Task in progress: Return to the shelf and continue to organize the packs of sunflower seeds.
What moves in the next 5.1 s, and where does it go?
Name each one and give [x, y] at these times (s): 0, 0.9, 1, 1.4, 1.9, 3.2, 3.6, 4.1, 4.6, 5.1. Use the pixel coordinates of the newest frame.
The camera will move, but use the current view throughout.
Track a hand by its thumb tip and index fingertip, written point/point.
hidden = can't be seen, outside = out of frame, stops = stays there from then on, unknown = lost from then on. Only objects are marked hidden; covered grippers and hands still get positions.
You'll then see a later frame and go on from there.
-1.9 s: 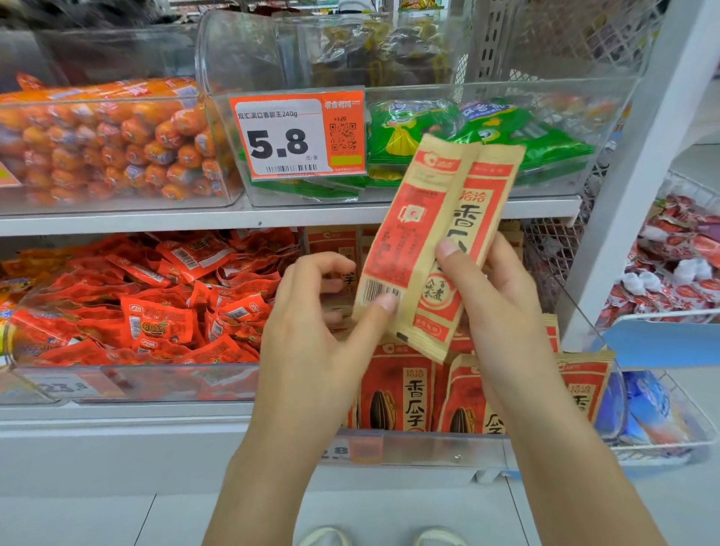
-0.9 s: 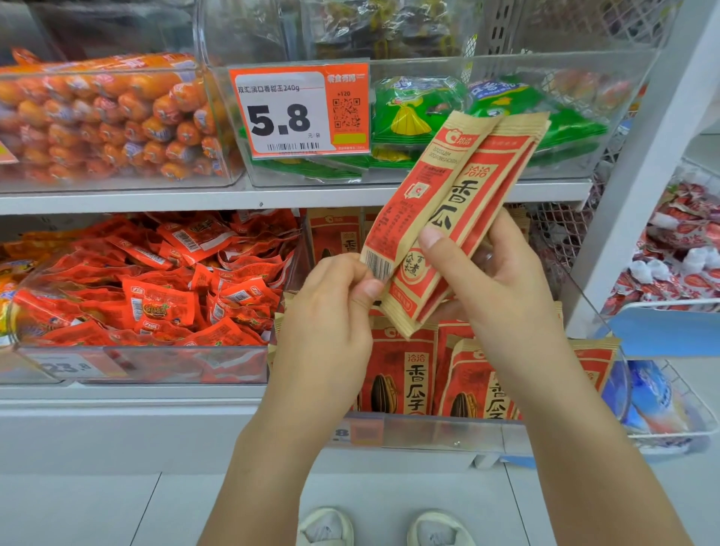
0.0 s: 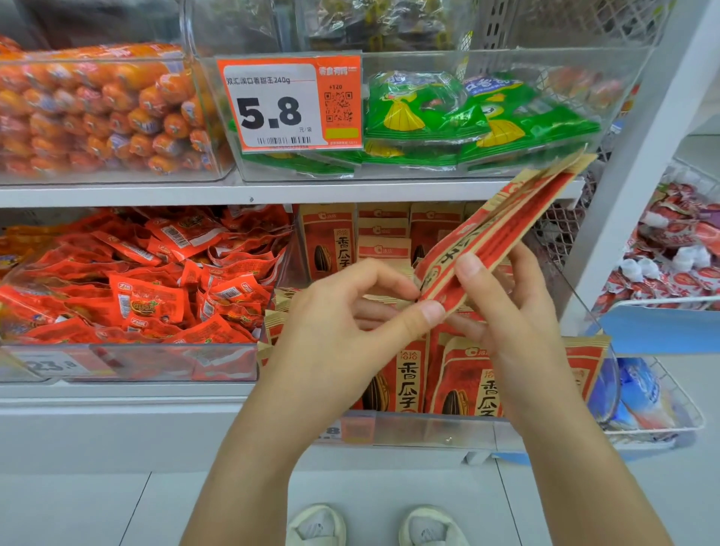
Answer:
red and tan sunflower seed pack: [495, 231] [471, 233] [457, 245] [397, 278] [385, 279] [408, 243] [449, 245] [374, 190] [339, 233] [327, 261]
left hand: [449, 310]/[428, 300] [421, 299]/[420, 315] [390, 282]/[400, 291] [362, 186]/[360, 187] [340, 201]/[359, 202] [401, 308]/[409, 268] [407, 306]/[404, 251] [292, 286]/[289, 249] [298, 314]/[294, 270] [294, 310]/[296, 271]
right hand: [463, 270]/[476, 221] [460, 258]/[485, 202] [454, 261]/[470, 200] [396, 297]/[395, 220] [398, 291]/[388, 229] [440, 267]/[421, 249] [436, 287]/[451, 251] [374, 221]/[375, 185] [354, 243]/[344, 233] [341, 257]/[334, 252]

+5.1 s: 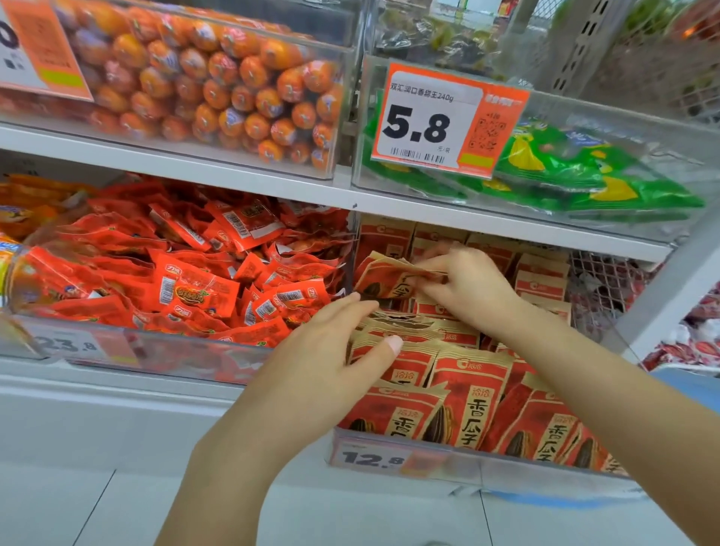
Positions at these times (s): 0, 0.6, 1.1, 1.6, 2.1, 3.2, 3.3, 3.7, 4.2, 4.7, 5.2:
red and tan sunflower seed pack: [394, 278] [381, 263] [393, 250] stops
red and tan sunflower seed pack: hidden [391, 309] [386, 301] [414, 274] outside [606, 299] [602, 294] [591, 281] [596, 310] [638, 369] outside
left hand: [400, 332]/[385, 287] [398, 326]/[386, 286] [398, 325]/[386, 286] [389, 315]/[374, 274] [551, 317]/[529, 299] [496, 300]/[484, 297] [507, 300]/[478, 285] [532, 387]/[493, 253] [516, 327]/[499, 287] [497, 347]/[518, 315] [535, 324]/[549, 325]
right hand: [410, 276]/[399, 270] [389, 251]/[393, 263] [392, 313]/[376, 296] [459, 271]/[435, 246] [716, 205]/[671, 220] [548, 329]/[511, 298] [537, 325]/[506, 295] [534, 315]/[506, 279] [560, 309]/[521, 289] [611, 290]/[586, 287] outside/[601, 274]

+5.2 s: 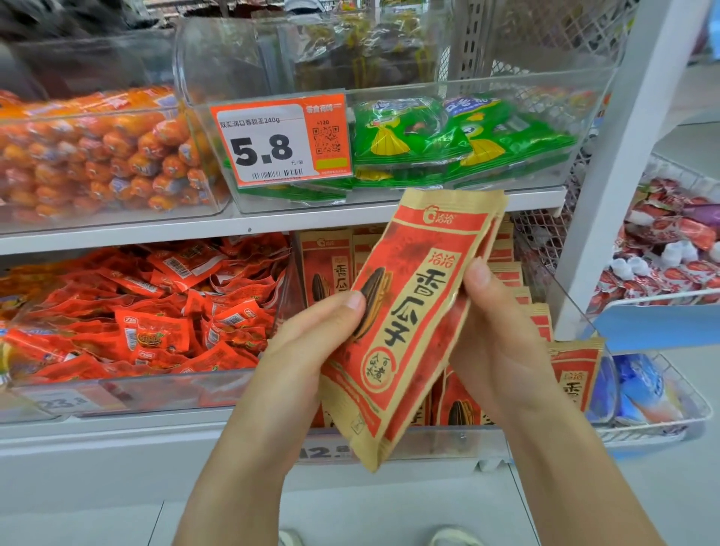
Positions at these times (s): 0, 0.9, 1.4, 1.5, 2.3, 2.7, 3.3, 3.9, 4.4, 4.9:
red and tan sunflower seed pack: [407, 321] [376, 358] [363, 314] [403, 282] [453, 249] [420, 229] [409, 262] [431, 253] [437, 249] [436, 300]
left hand: [380, 306]/[405, 301] [348, 275]/[364, 285] [316, 254]/[338, 256] [342, 277]/[357, 267] [384, 329]/[402, 338] [357, 312]/[373, 320] [354, 301]/[381, 307] [399, 324]/[372, 306] [370, 307]/[381, 316] [374, 297]/[382, 291]
right hand: [467, 272]/[409, 249] [376, 308]/[358, 268] [359, 357]/[361, 249] [388, 317]/[398, 230] [443, 267]/[458, 209] [452, 257]/[426, 231] [423, 280]/[408, 261] [435, 267]/[420, 247] [434, 265]/[408, 250] [455, 252]/[437, 259]

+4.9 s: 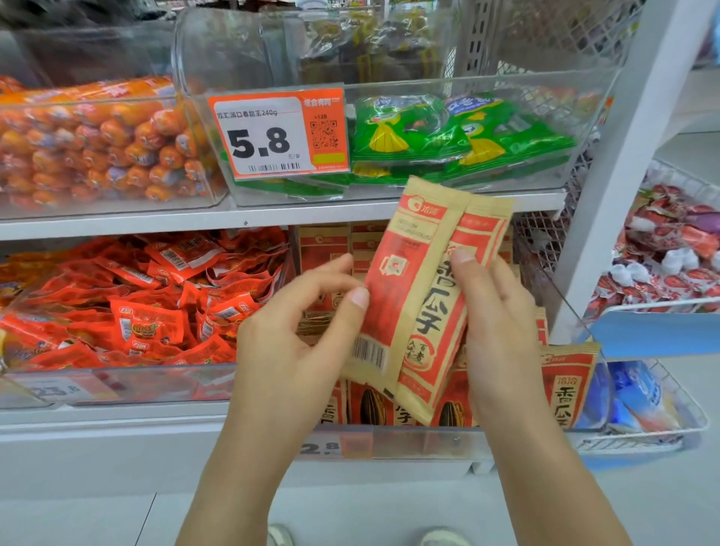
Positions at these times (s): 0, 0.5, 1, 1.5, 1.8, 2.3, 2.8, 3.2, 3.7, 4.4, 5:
red and tan sunflower seed pack: [428, 298] [361, 328] [363, 334] [417, 311] [393, 320] [386, 325] [366, 319] [397, 291] [376, 190] [326, 261] [327, 282]
left hand: [366, 293]/[374, 288] [365, 271]/[330, 268] [325, 270]/[339, 277] [451, 350]/[397, 302] [406, 333]/[378, 294] [376, 332]/[372, 301] [282, 300]/[310, 307] [365, 345]/[360, 312] [280, 319]/[285, 301] [291, 332]/[290, 305] [293, 331]/[291, 304]
right hand: [450, 251]/[430, 257] [364, 287]/[329, 290] [364, 292]/[325, 287] [437, 253]/[398, 269] [427, 256]/[375, 278] [404, 269]/[379, 235] [404, 284]/[402, 271] [448, 273]/[443, 268] [408, 205]/[388, 200] [341, 260]/[332, 257] [336, 272]/[362, 269]

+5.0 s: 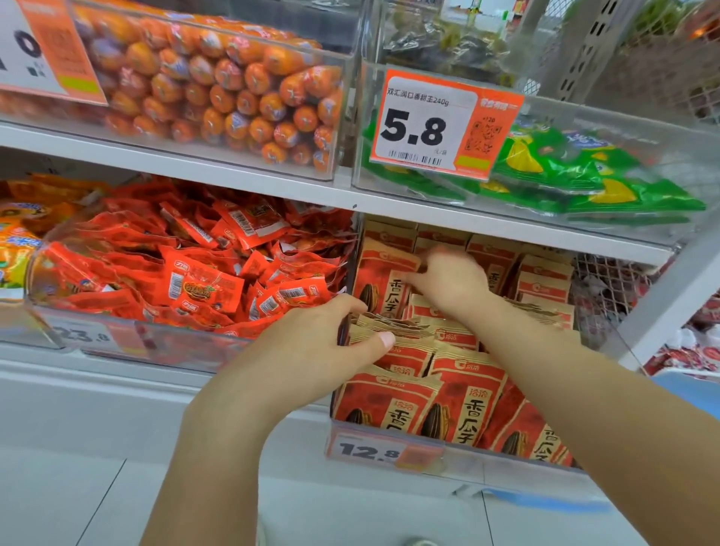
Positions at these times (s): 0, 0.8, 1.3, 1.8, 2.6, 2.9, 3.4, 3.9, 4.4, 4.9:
red and tan sunflower seed pack: [384, 281] [383, 247] stops
red and tan sunflower seed pack: [388, 322] [389, 329] [397, 287] [583, 243] [565, 331] [553, 338] [567, 342] [586, 343] [583, 377] [617, 397]
left hand: [395, 331]/[375, 299] [383, 338]/[379, 322] [381, 330]/[366, 299] [495, 302]/[476, 260] [515, 326]/[479, 275] [518, 335]/[463, 310] [553, 455]/[526, 271] [552, 445]/[531, 269] [548, 358]/[528, 321] [574, 387]/[559, 337]
right hand: [399, 273]/[422, 276] [395, 319]/[381, 316] [434, 270]/[421, 259] [629, 176]/[621, 173] [623, 289]/[557, 305] [572, 302]/[533, 301] [584, 293]/[545, 315] [601, 293]/[555, 312] [608, 301]/[580, 295] [634, 287]/[608, 318]

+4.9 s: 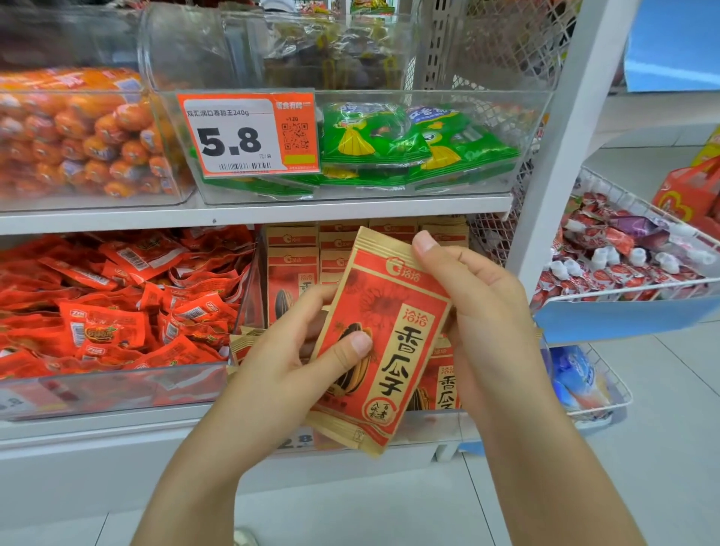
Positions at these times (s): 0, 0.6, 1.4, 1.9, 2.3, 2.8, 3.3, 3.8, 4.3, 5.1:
red and tan sunflower seed pack: [380, 340] [356, 332] [341, 361] [365, 366] [422, 311] [298, 216] [289, 211] [363, 249] [351, 305] [351, 354]
left hand: [372, 340]/[375, 299] [375, 306]/[338, 292] [333, 271]/[355, 296] [374, 298]/[367, 303] [421, 392]/[373, 343] [329, 281]/[313, 280] [318, 289]/[320, 269] [338, 312]/[377, 282] [313, 287]/[340, 277] [347, 281]/[312, 296]
right hand: [415, 241]/[409, 272] [391, 259]/[366, 279] [356, 262]/[338, 289] [375, 260]/[361, 287] [475, 218]/[454, 242] [337, 320]/[339, 325] [346, 302]/[330, 319] [407, 244]/[358, 267] [364, 288]/[370, 282] [359, 280]/[341, 274]

